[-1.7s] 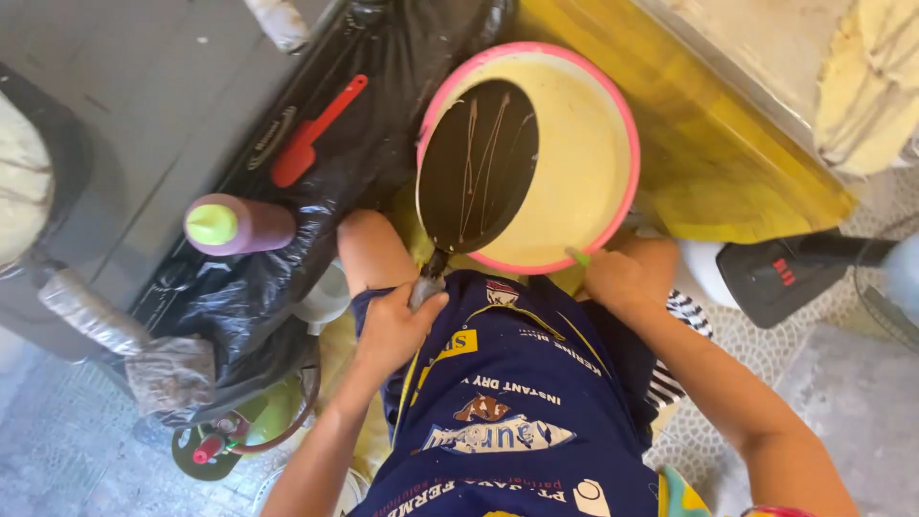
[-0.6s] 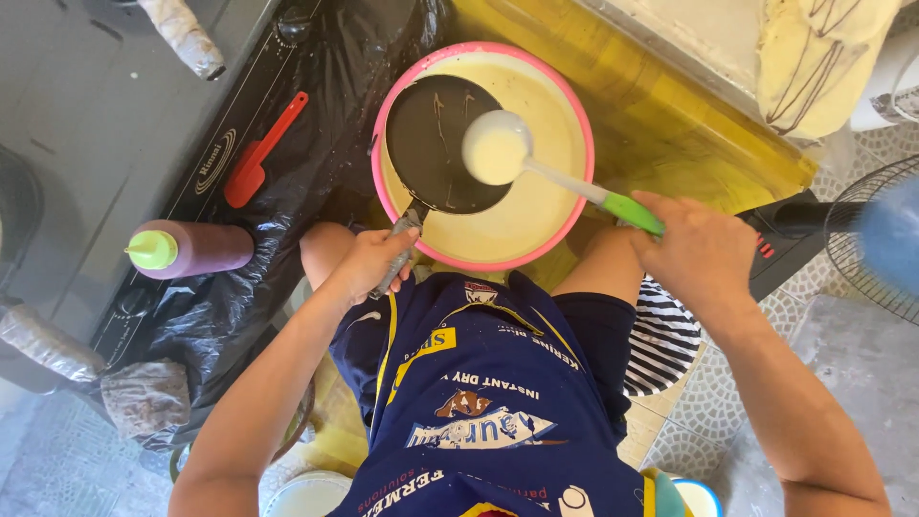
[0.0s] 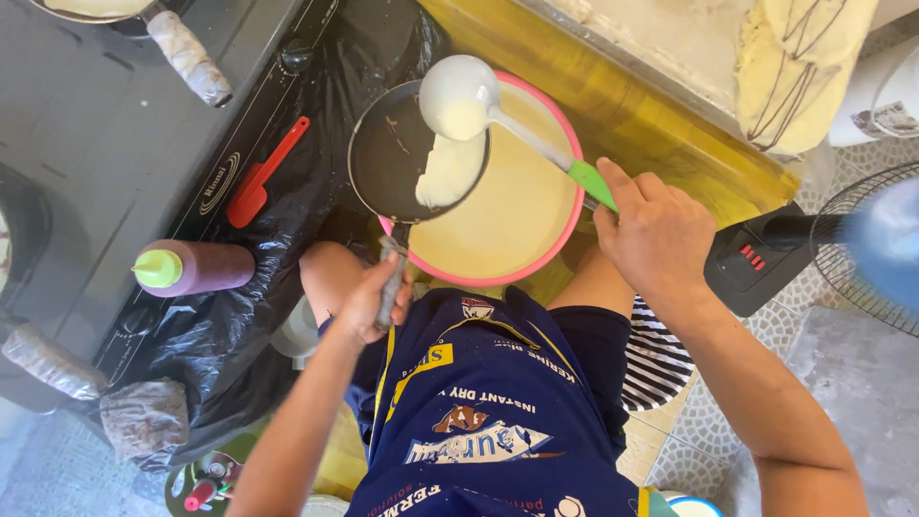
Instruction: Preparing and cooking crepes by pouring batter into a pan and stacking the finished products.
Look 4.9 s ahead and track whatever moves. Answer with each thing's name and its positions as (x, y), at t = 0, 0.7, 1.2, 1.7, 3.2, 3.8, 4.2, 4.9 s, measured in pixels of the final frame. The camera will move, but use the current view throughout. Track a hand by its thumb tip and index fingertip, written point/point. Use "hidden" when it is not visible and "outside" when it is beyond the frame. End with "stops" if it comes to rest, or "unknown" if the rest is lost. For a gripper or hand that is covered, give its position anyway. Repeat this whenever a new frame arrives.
small black frying pan with wrapped handle: (416, 154) (510, 151) (523, 168) (526, 172) (491, 172) (494, 134) (452, 155) outside
small black frying pan with wrapped handle: (93, 7) (93, 7) (93, 7) (93, 7) (93, 7) (93, 7) outside outside
ladle with green handle: (534, 141) (523, 181) (577, 152) (580, 153) (541, 262) (567, 262) stops
left hand: (395, 253)/(410, 279) (457, 224)/(463, 259) (468, 267)/(456, 287) (468, 276)/(464, 299) (412, 257)/(408, 260) (430, 254)/(412, 260) (438, 259)/(443, 283) (192, 28)/(227, 58)
right hand: (618, 207)/(605, 168) (606, 244)/(599, 211) (631, 229)/(640, 192) (632, 238)/(646, 202) (550, 266)/(557, 263) (370, 177)/(372, 156) (154, 22)/(174, 56) (600, 126)/(555, 126)

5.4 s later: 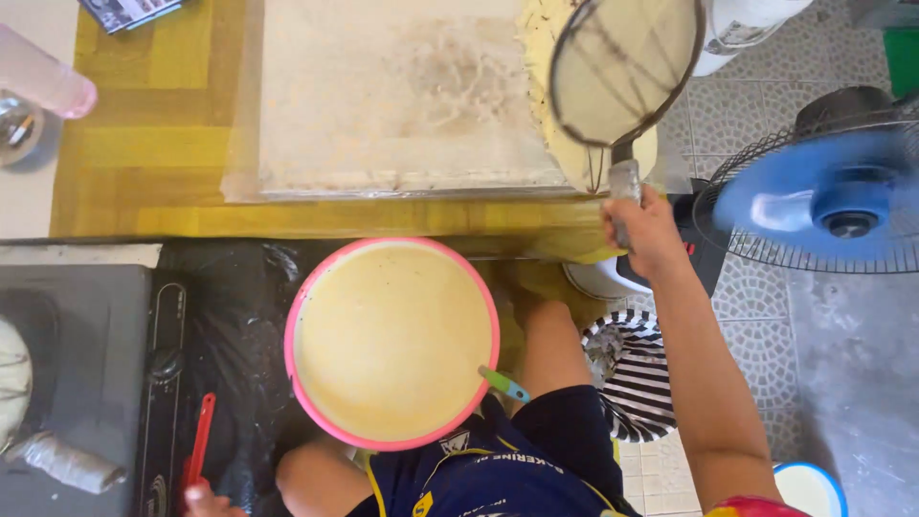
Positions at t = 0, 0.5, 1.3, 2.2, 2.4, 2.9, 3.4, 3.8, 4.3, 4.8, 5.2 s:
small black frying pan with wrapped handle: (626, 65) (619, 13) outside outside outside outside outside outside outside outside outside
chocolate sauce squeeze bottle with green cap: hidden hidden hidden (343, 486) (466, 459) (514, 409) (256, 487) outside stops
stained grey cloth: outside outside outside outside outside outside outside outside outside outside (135, 512)
right hand: (609, 205)/(609, 198) (646, 148)/(669, 98) outside outside/(306, 451) (433, 511)/(432, 421) (476, 456)/(503, 400) outside/(221, 482) outside outside outside (147, 516)/(135, 510)

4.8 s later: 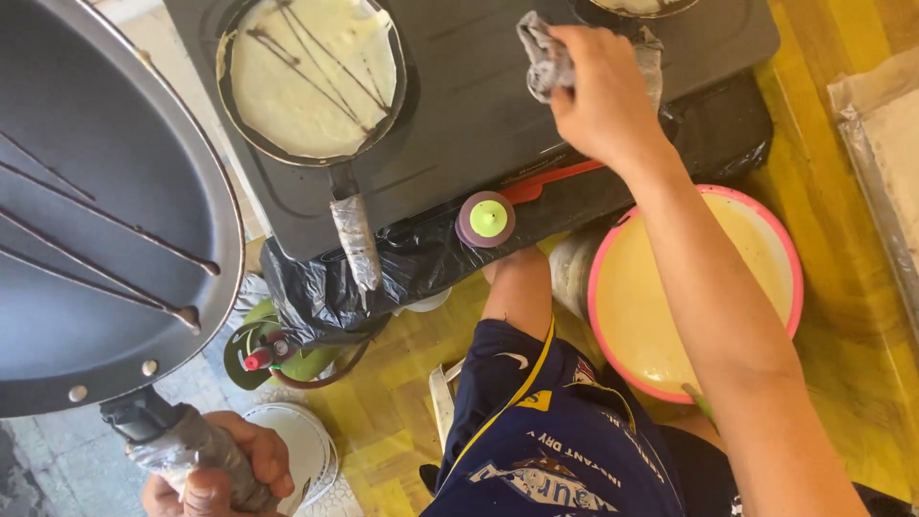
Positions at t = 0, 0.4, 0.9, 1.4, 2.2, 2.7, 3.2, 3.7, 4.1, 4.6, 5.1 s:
small black frying pan with wrapped handle: (93, 208) (72, 208) (244, 172) (693, 259) (756, 275) (756, 249) (770, 229) (808, 340) (819, 331) (763, 281) (810, 297)
ladle with green handle: (695, 396) (695, 396) (695, 396) (703, 391) (801, 381) (859, 339) (862, 357) (827, 354) (891, 383) (778, 386) (732, 402)
stained grey cloth: (544, 57) (530, 145) (370, 267) (387, 280) stops
left hand: (212, 473)/(250, 442) (196, 476)/(239, 443) (331, 448)/(348, 425) (592, 359)/(564, 376) (649, 308)/(616, 319) (660, 292)/(634, 309) (655, 324)/(646, 336) (702, 351)/(668, 362) (680, 370)/(654, 374) (643, 317)/(615, 305) (676, 335)/(640, 329)
right hand: (555, 99)/(550, 42) (553, 164)/(548, 148) (371, 319)/(352, 287) (722, 405)/(723, 412) (860, 480)/(858, 440) (898, 444)/outside (902, 479)/outside (847, 456)/(862, 419) (889, 487)/(917, 455) (806, 463)/(804, 436) (750, 452)/(747, 444)

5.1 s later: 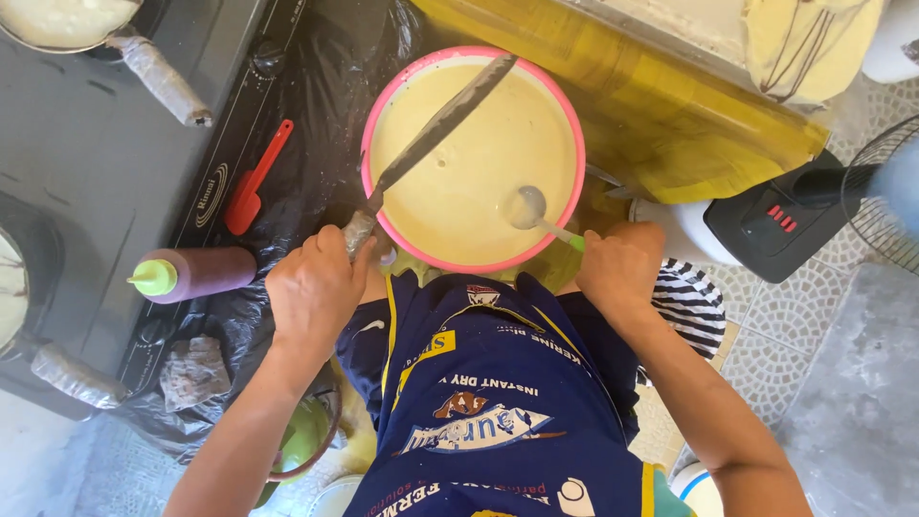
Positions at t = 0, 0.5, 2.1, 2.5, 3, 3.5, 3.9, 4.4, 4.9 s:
small black frying pan with wrapped handle: (445, 122) (445, 155) outside outside outside outside outside stops
small black frying pan with wrapped handle: (10, 292) (10, 292) outside (437, 99) outside outside outside outside (206, 218)
ladle with green handle: (554, 228) (534, 250) (547, 254) stops
chocolate sauce squeeze bottle with green cap: (192, 273) (192, 273) (192, 273) (192, 273) (192, 273) (192, 273) (192, 273) (221, 279) (319, 226)
left hand: (376, 242)/(334, 265) (373, 229)/(356, 253) (47, 358)/(90, 364) (50, 350)/(81, 346) unknown
right hand: (594, 257)/(595, 250) (544, 270)/(552, 258) (269, 280)/(215, 244) (564, 269)/(509, 235) (805, 106)/(842, 84) (868, 36)/outside (546, 140)/(478, 208) (232, 311)/(209, 229) (320, 267)/(327, 180)

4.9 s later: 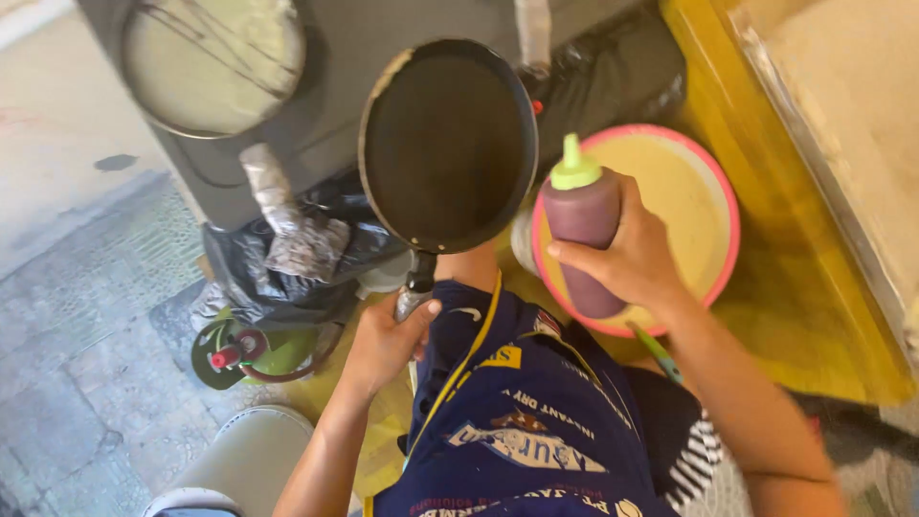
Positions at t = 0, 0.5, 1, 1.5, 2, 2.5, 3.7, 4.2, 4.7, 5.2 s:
small black frying pan with wrapped handle: (448, 145) (650, 263) (605, 183) (141, 147) (363, 7) (771, 425) (870, 251) (494, 75) (610, 195) (652, 191)
ladle with green handle: (653, 348) (653, 348) (653, 348) (653, 348) (653, 348) (653, 348) (653, 348) (661, 336) (668, 324) (755, 320)
chocolate sauce squeeze bottle with green cap: (586, 230) (703, 360) (741, 247) (392, 202) (403, 201) stops
red spatula: (537, 106) (537, 106) (537, 106) (537, 106) (531, 139) (856, 482) (772, 369) (607, 252) (465, 151) (465, 151)
left hand: (439, 304)/(427, 333) (575, 351)/(556, 362) (524, 314)/(501, 334) (233, 385)/(245, 397) (393, 283)/(397, 290) (688, 437)/(664, 440) (698, 389)/(673, 388) (485, 283)/(477, 302) (547, 306)/(521, 324) (558, 266)/(523, 263)
right hand: (548, 257)/(596, 194) (694, 369)/(709, 325) (698, 254)/(761, 202) (386, 240)/(400, 167) (516, 164)/(515, 154) (755, 481)/(767, 461) (744, 383)/(745, 360) (520, 188)/(526, 167) (681, 336)/(680, 346) (798, 376)/(798, 373)

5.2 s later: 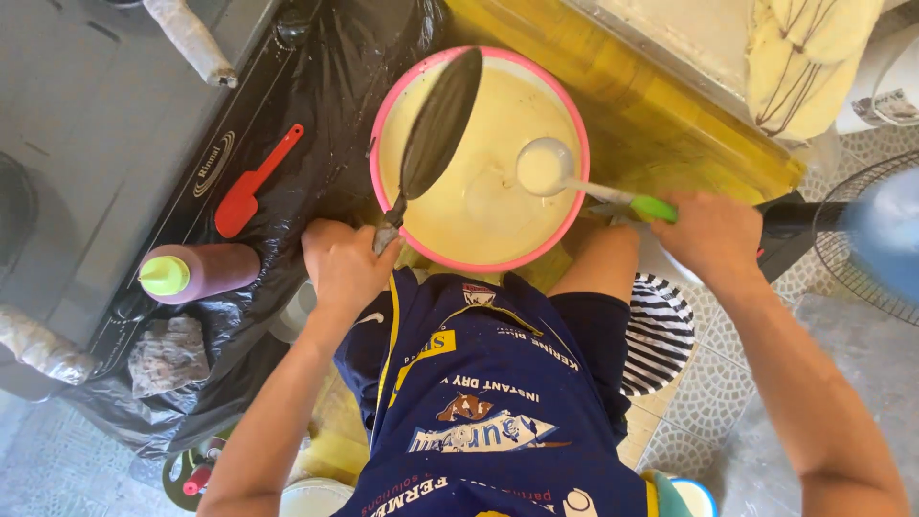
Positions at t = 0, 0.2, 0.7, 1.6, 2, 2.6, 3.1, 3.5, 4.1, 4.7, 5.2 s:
small black frying pan with wrapped handle: (184, 34) (184, 34) (184, 34) (184, 34) (184, 34) (184, 34) (184, 34) (184, 34) (184, 34) outside outside
small black frying pan with wrapped handle: (441, 124) (450, 130) (427, 119) (517, 167) (533, 166) (476, 152) (488, 154) (484, 152) (468, 137) (458, 129) outside
ladle with green handle: (592, 190) (571, 196) (555, 121) (572, 158) (615, 146) (603, 184) (563, 228) (545, 243) hidden hidden (527, 226)
left hand: (400, 241)/(371, 256) (412, 227)/(402, 246) (401, 216)/(407, 242) (473, 228)/(467, 260) (475, 269)/(464, 287) (430, 253)/(398, 258) (401, 243)/(386, 255) (397, 237)/(384, 252) (392, 236)/(395, 242) (430, 246)/(431, 269) outside/(216, 30)
right hand: (655, 217)/(660, 213) (631, 229)/(637, 209) (639, 190)/(629, 155) (631, 227)/(640, 193) (658, 225)/(673, 190) (641, 235)/(649, 214) (597, 251)/(602, 250) (562, 255)/(564, 254) (469, 212)/(474, 183) outside/(132, 9) (565, 85)/(520, 87)

